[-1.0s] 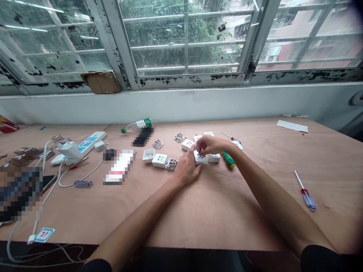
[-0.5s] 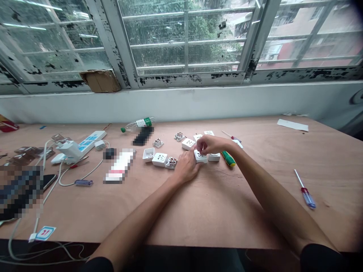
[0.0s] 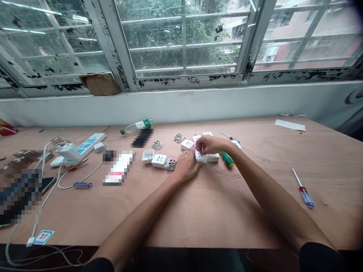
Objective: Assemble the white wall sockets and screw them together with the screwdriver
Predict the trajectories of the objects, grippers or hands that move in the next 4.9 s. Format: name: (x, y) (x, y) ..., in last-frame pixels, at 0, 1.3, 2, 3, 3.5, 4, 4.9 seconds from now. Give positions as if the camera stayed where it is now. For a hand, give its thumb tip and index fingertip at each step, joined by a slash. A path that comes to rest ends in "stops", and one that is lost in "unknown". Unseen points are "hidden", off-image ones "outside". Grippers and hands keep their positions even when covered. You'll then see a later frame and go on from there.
green and yellow screwdriver: (226, 159) (226, 159) hidden (221, 141) (209, 134) (206, 136) (206, 137)
right hand: (206, 153)/(200, 154) (209, 153)/(204, 155) (206, 158)/(203, 157) (225, 145)/(222, 142) (207, 133)/(210, 134) (204, 137)/(206, 137) (204, 139)/(203, 134)

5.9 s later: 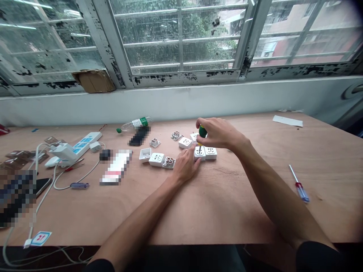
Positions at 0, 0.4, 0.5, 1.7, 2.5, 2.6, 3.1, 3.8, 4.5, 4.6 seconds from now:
left hand: (200, 158)/(198, 144) (200, 158)/(198, 144) (200, 158)/(198, 144) (200, 158)/(197, 144) (200, 158)/(198, 144) (200, 158)/(198, 144) (200, 157)/(198, 144) (195, 156)/(194, 145) (192, 162)/(194, 147) (192, 161)/(196, 147)

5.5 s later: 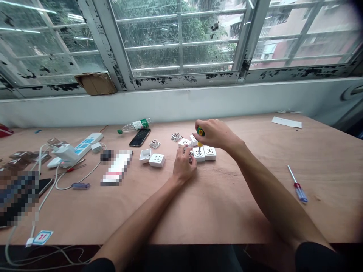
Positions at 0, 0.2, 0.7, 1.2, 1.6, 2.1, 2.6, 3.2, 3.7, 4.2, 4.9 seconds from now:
green and yellow screwdriver: (200, 135) (201, 135) (202, 135) (207, 129) (218, 135) (222, 148) (227, 152) (230, 150) (228, 151) (226, 151) (223, 151)
white wall socket: (199, 154) (199, 154) (199, 154) (199, 154) (196, 151) (196, 151) (196, 151) (196, 151) (196, 151) (196, 145) (196, 146)
socket base with metal contacts: (189, 157) hidden hidden hidden hidden hidden (190, 157) (192, 164) (196, 165) (201, 155) (199, 155)
left hand: (192, 157)/(195, 149) (191, 160)/(196, 151) (194, 160)/(198, 154) (198, 159)/(198, 155) (195, 155)/(195, 157) (195, 155)/(195, 154) (191, 156)/(192, 153) (192, 162)/(192, 158) (198, 163)/(197, 165) (202, 157)/(203, 155) (202, 157)/(200, 152)
right hand: (197, 135)/(199, 133) (198, 137)/(198, 133) (197, 135)/(201, 132) (205, 129)/(206, 128) (216, 138)/(217, 134) (224, 152)/(218, 146) (227, 155)/(221, 151) (231, 152)/(224, 149) (226, 154)/(219, 150) (222, 154)/(220, 151) (201, 137)/(206, 134)

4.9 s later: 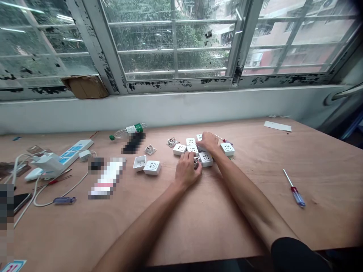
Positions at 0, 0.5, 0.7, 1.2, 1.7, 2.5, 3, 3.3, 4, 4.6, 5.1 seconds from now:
white socket cover: (200, 138) (198, 135) (197, 142) (194, 156) (193, 158) (193, 162) (185, 163) (184, 164) (183, 163) (186, 161) (193, 160)
left hand: (199, 163)/(197, 158) (197, 163)/(195, 153) (197, 162)/(191, 150) (199, 161)/(188, 148) (200, 163)/(187, 149) (202, 167)/(191, 151) (192, 169)/(184, 154) (191, 168)/(183, 155) (189, 167)/(180, 155) (194, 167)/(184, 151) (202, 166)/(188, 146)
right hand: (198, 141)/(202, 138) (201, 140)/(203, 135) (204, 145)/(199, 137) (202, 156)/(193, 149) (197, 161)/(192, 151) (198, 162)/(191, 157) (189, 154)/(182, 152) (180, 154)/(175, 152) (180, 155)/(179, 155) (192, 153)/(186, 151) (200, 159)/(191, 158)

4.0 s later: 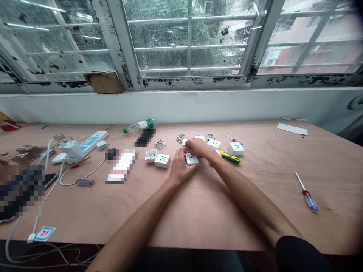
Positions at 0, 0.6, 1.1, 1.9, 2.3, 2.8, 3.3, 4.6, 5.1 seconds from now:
white socket cover: (192, 159) (195, 157) (202, 156) stops
left hand: (197, 163)/(190, 151) (202, 163)/(193, 147) (211, 163)/(198, 143) (210, 162)/(195, 140) (210, 162)/(196, 141) (211, 162)/(197, 141) (211, 162)/(197, 141) stops
right hand: (189, 150)/(188, 151) (201, 149)/(195, 147) (209, 156)/(199, 155) (207, 155)/(198, 154) (207, 154)/(198, 154) (205, 156)/(197, 153) (204, 157)/(196, 153) (210, 152)/(206, 149) unknown

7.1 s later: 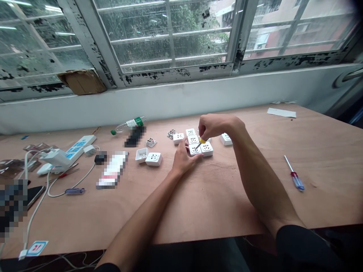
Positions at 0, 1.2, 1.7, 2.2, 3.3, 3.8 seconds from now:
green and yellow screwdriver: (204, 139) (196, 133) stops
right hand: (206, 141)/(205, 140) (195, 136)/(190, 132) (196, 134)/(193, 136) (197, 137)/(190, 138) (195, 137)/(191, 129) (196, 138)/(191, 130)

